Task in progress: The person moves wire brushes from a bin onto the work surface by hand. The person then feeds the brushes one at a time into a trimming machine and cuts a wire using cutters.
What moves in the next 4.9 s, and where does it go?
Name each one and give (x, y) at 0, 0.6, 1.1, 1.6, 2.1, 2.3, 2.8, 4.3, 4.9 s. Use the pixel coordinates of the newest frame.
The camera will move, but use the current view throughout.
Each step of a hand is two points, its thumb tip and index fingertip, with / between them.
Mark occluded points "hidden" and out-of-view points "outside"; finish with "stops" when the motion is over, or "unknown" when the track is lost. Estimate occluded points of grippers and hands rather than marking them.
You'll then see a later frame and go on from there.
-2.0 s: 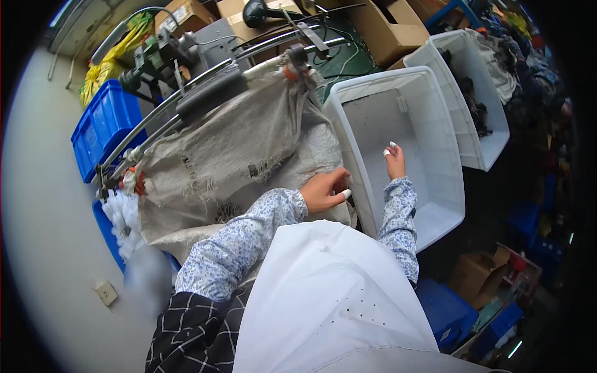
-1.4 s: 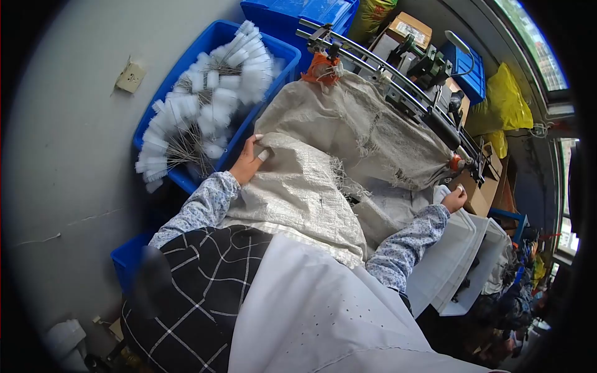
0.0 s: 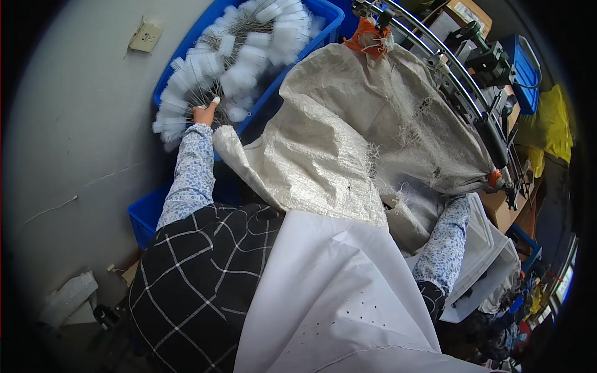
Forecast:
large bundle of white wire brushes: (185, 103) (183, 98) (189, 95) (187, 93) (167, 108) (149, 112) (118, 95) (326, 92) (331, 97)
left hand: (214, 100)/(197, 109) (204, 99)/(190, 110) (217, 94)/(200, 114) (220, 91)/(193, 118) (193, 115)/(194, 113) (182, 115)/(165, 117) (158, 101)/(137, 97) (360, 140)/(370, 133) (355, 211)/(405, 183)
right hand: (463, 188)/(465, 186) (461, 190)/(464, 188) (460, 192)/(464, 190) (458, 199)/(462, 196) (460, 202)/(464, 199) (474, 201)/(482, 199) (281, 101)/(268, 84) (393, 114)/(397, 103) (379, 126)/(383, 111)

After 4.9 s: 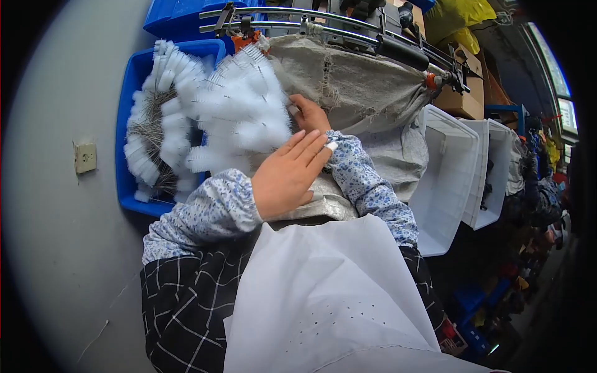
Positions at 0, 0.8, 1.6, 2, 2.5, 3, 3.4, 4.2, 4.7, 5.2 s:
woven sack sheet: (359, 135) (333, 124) (333, 131) stops
large bundle of white wire brushes: (247, 117) (214, 142) (229, 128) stops
small bundle of white wire brushes: hidden hidden (157, 134) (163, 126) (145, 127) (44, 140) (236, 97) hidden hidden hidden
white bristle wire brush: hidden hidden hidden hidden hidden hidden hidden (376, 31) (421, 47) (398, 17)
left hand: (313, 192)/(332, 142) (268, 140)/(263, 139) (132, 150)/(123, 137) (149, 139)/(152, 120) (137, 140)/(138, 128) (77, 145)/(76, 118) (309, 157)/(310, 154) (255, 61)/(258, 44) (240, 63)/(225, 58) (243, 43)/(240, 37)
right hand: (297, 112)/(292, 99) (328, 178)/(323, 177) (273, 160)/(273, 118) (272, 157)/(272, 115) (272, 156)/(271, 115) (244, 121)/(237, 52) (260, 102)/(257, 76) (362, 66)/(362, 54) (438, 57)/(425, 48) (409, 26)/(408, 19)

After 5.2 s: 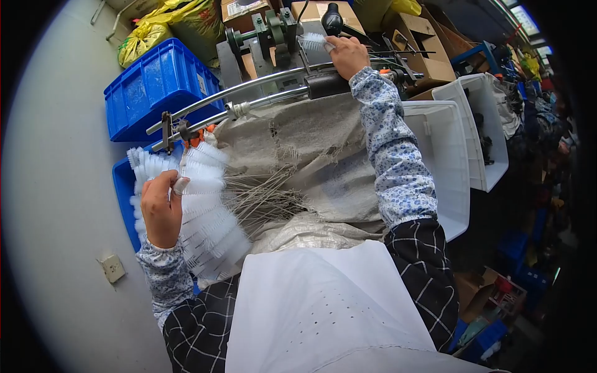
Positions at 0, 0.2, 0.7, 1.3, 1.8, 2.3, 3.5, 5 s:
white bristle wire brush: (315, 43) (314, 41) (311, 39) (313, 39) (290, 43) (261, 50) (313, 41) (310, 196)
white bristle wire brush: (201, 185) (199, 182) (155, 193) (182, 193) (171, 197) (188, 191) (212, 152) (323, 41)
sliding machine carriage with black sleeve: (329, 85) (329, 85) (329, 85) (333, 84) (307, 88) (273, 98) (330, 85) (330, 85)
left hand: (183, 182)/(178, 178) (181, 176)/(174, 172) (113, 197)/(118, 184) (142, 194)/(144, 181) (129, 200)/(131, 186) (146, 189)/(146, 179) (171, 142)/(177, 135) (186, 178)/(181, 163)
right hand: (331, 47)/(327, 39) (328, 43)/(325, 37) (331, 42)/(321, 34) (342, 51)/(344, 35) (319, 53)/(319, 39) (290, 58)/(289, 43) (366, 43)/(358, 38) (332, 44)/(325, 34)

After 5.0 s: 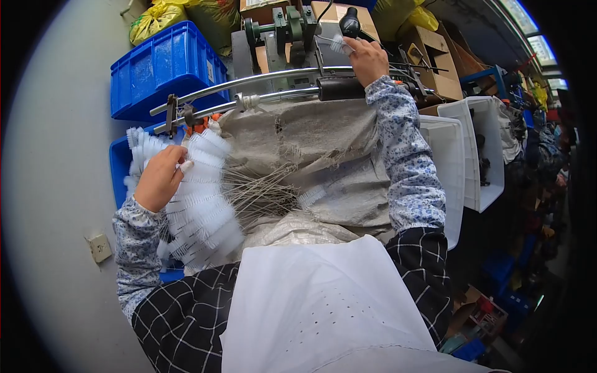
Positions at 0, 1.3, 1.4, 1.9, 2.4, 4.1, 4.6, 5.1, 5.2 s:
white bristle wire brush: (341, 45) (337, 45) (328, 48) (329, 35) (452, 40) (323, 42) (330, 42) (322, 42) (317, 42)
white bristle wire brush: (201, 166) (173, 169) (175, 168) (185, 174) (192, 180) hidden (208, 177) stops
sliding machine carriage with black sleeve: (343, 89) (343, 89) (343, 89) (343, 89) (343, 89) (343, 89) (343, 89) (335, 88) (330, 88)
left hand: (187, 165)/(184, 149) (136, 164)/(136, 151) (138, 161)/(138, 147) (148, 171)/(147, 158) (153, 174)/(152, 161) unknown
right hand: (351, 49)/(344, 38) (337, 51)/(328, 41) (334, 56)/(324, 48) (343, 36)/(338, 24) (461, 54)/(457, 37) (336, 46)/(325, 37) (343, 49)/(346, 30) (348, 53)/(350, 41) (344, 53)/(345, 41)

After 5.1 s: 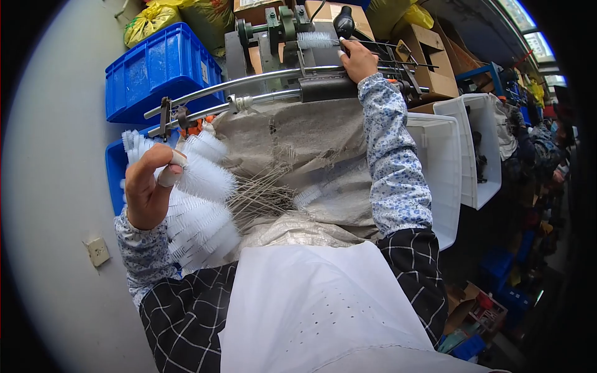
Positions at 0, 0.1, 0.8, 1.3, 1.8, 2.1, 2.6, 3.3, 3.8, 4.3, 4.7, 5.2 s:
white bristle wire brush: (315, 41) (311, 41) (272, 44) (319, 40) (327, 115) hidden hidden hidden hidden hidden hidden hidden
white bristle wire brush: (205, 178) (203, 180) (205, 180) (192, 161) (228, 146) (261, 142) (312, 44) (308, 41) (312, 41) (291, 41) (286, 42) (318, 41)
white bristle wire brush: hidden hidden hidden hidden hidden hidden (195, 183) (198, 170) (176, 165) (116, 173) (148, 162) (183, 140)
sliding machine carriage with black sleeve: (328, 88) (324, 88) (280, 94) (335, 87) (328, 89) (328, 89) (328, 89) (328, 89) (322, 88) (300, 90) (296, 91) (330, 88)
left hand: (179, 170)/(175, 158) (175, 172)/(171, 158) (178, 169)/(174, 161) (160, 155)/(160, 143) (194, 132)/(197, 122) (223, 150)/(219, 135) (173, 179)/(169, 175) (172, 161)/(170, 156) (137, 158)/(140, 151) (73, 171)/(80, 153) (106, 153)/(112, 136) (145, 126)/(153, 114)
right hand: (342, 52)/(343, 40) (338, 52)/(339, 40) (301, 55)/(302, 44) (349, 44)/(350, 36) (375, 105)/(365, 90) (282, 134)/(269, 131) (326, 47)/(321, 39) (326, 45)/(312, 35) (337, 52)/(341, 39) (316, 53)/(318, 41) (314, 54)/(316, 40) (357, 40)/(357, 34)

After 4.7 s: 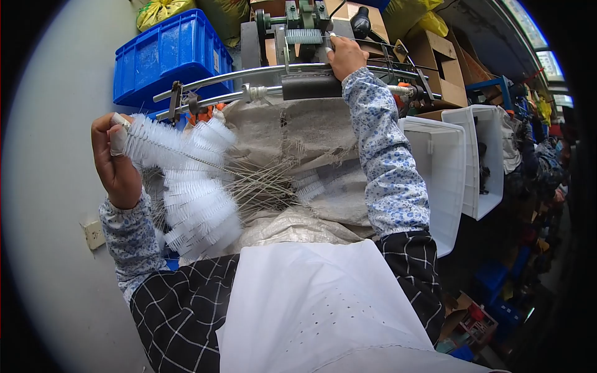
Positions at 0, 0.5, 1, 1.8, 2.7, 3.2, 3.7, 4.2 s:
white bristle wire brush: (304, 36) (335, 38) (338, 39) (302, 167) stops
white bristle wire brush: (157, 145) (198, 123) (217, 121) (287, 110) (329, 41) (335, 38) (317, 37) (302, 36)
white bristle wire brush: hidden hidden hidden hidden (205, 152) (192, 126) (181, 122) (191, 120)
sliding machine carriage with black sleeve: (312, 86) (345, 86) (346, 86) (346, 86) (346, 86) (346, 86) (323, 84) (309, 86)
left hand: (114, 132)/(122, 115) (158, 106)/(167, 95) (178, 102)/(187, 96) (234, 123)/(232, 110) (184, 142)/(177, 143) (153, 114)/(154, 110) (146, 115)/(148, 111) (156, 111)/(158, 106)
right hand: (330, 51)/(333, 38) (374, 41)/(374, 35) (386, 51)/(381, 45) (305, 104)/(294, 103) (343, 45)/(335, 36) (359, 52)/(365, 34) (341, 51)/(344, 38) (329, 50)/(332, 38)

